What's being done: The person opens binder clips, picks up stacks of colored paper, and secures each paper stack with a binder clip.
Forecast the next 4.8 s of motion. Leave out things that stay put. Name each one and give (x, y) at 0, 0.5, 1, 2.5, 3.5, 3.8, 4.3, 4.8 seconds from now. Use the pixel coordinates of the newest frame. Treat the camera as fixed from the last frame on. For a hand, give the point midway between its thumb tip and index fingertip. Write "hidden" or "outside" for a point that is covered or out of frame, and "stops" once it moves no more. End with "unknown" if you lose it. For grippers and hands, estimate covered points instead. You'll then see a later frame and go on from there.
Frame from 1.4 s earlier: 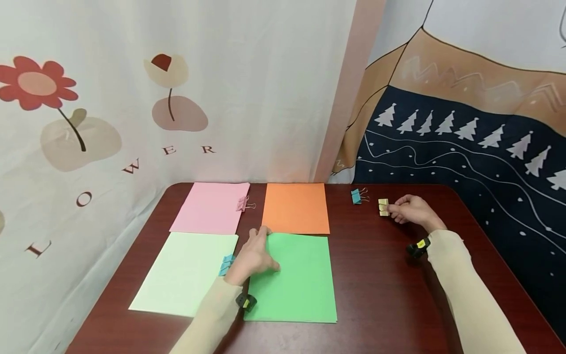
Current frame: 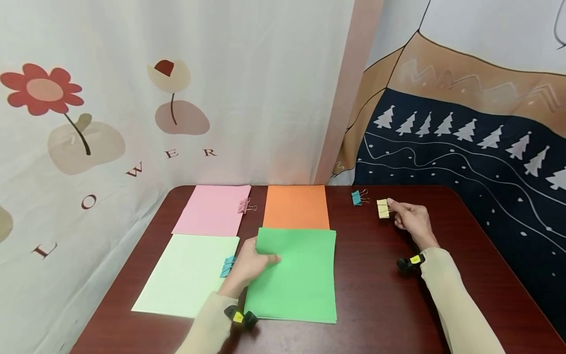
bright green paper stack: (294, 273) (291, 264) (293, 248) (296, 237) (297, 237) (298, 238) stops
yellow binder clip: (383, 208) (379, 209) (372, 212) (345, 224) (340, 226) (338, 227) (337, 229) (335, 234)
left hand: (269, 252) (268, 243) (268, 229) (270, 221) stops
right hand: (382, 205) (377, 207) (370, 208) (344, 220) (338, 223) (336, 224) (334, 228) (333, 232)

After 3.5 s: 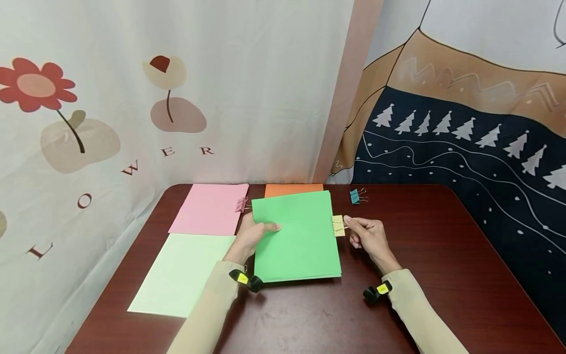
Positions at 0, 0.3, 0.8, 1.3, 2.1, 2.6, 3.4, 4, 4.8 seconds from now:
bright green paper stack: (295, 236) (296, 237) (297, 239) (295, 241) (291, 262) (292, 276) stops
yellow binder clip: (339, 225) (336, 226) (336, 228) (333, 233) (330, 253) (329, 264) stops
left hand: (269, 221) (271, 221) (272, 222) (269, 223) (260, 238) (258, 253) (253, 247) (257, 223) (276, 195)
right hand: (337, 222) (335, 223) (333, 227) (332, 231) (331, 252) (332, 265) (330, 266) (333, 240) (348, 205)

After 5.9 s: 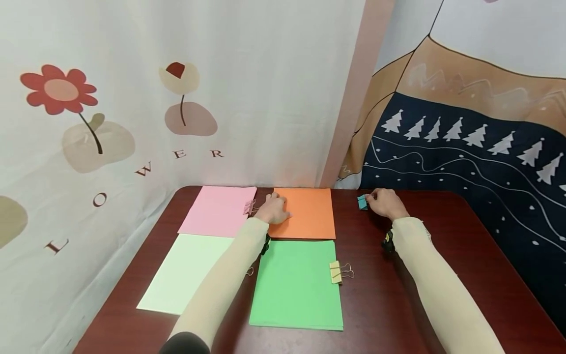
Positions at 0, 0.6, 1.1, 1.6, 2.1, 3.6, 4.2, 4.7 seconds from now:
orange paper stack: (302, 212) (302, 212) (302, 213) (303, 212) (303, 212) (303, 205) (304, 201) (307, 204)
left hand: (282, 208) (279, 209) (277, 210) (277, 210) (278, 210) (283, 197) (280, 193) (281, 200)
right hand: (362, 196) (364, 197) (362, 197) (365, 202) (365, 206) (368, 206) (368, 206) (361, 206)

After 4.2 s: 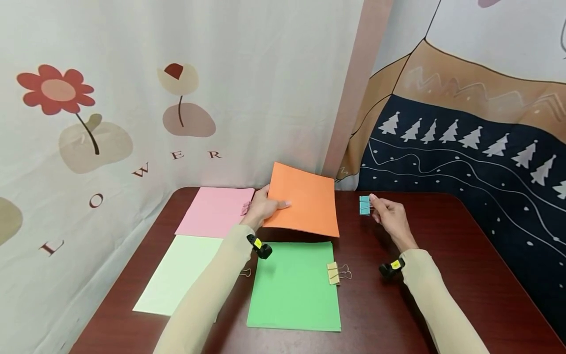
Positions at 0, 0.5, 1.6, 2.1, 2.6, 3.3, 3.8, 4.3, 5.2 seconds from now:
orange paper stack: (302, 202) (305, 205) (308, 215) (308, 216) (313, 219) (310, 221) (305, 218) (297, 210) (295, 213)
blue binder clip: (365, 206) (359, 207) (356, 213) (353, 213) (350, 217) (345, 217) (340, 212) (328, 205) (324, 208)
left hand: (278, 194) (279, 201) (283, 211) (283, 212) (287, 215) (278, 215) (271, 214) (263, 208) (258, 211)
right hand: (366, 206) (358, 206) (357, 211) (359, 217) (350, 215) (344, 216) (341, 213) (328, 203) (323, 205)

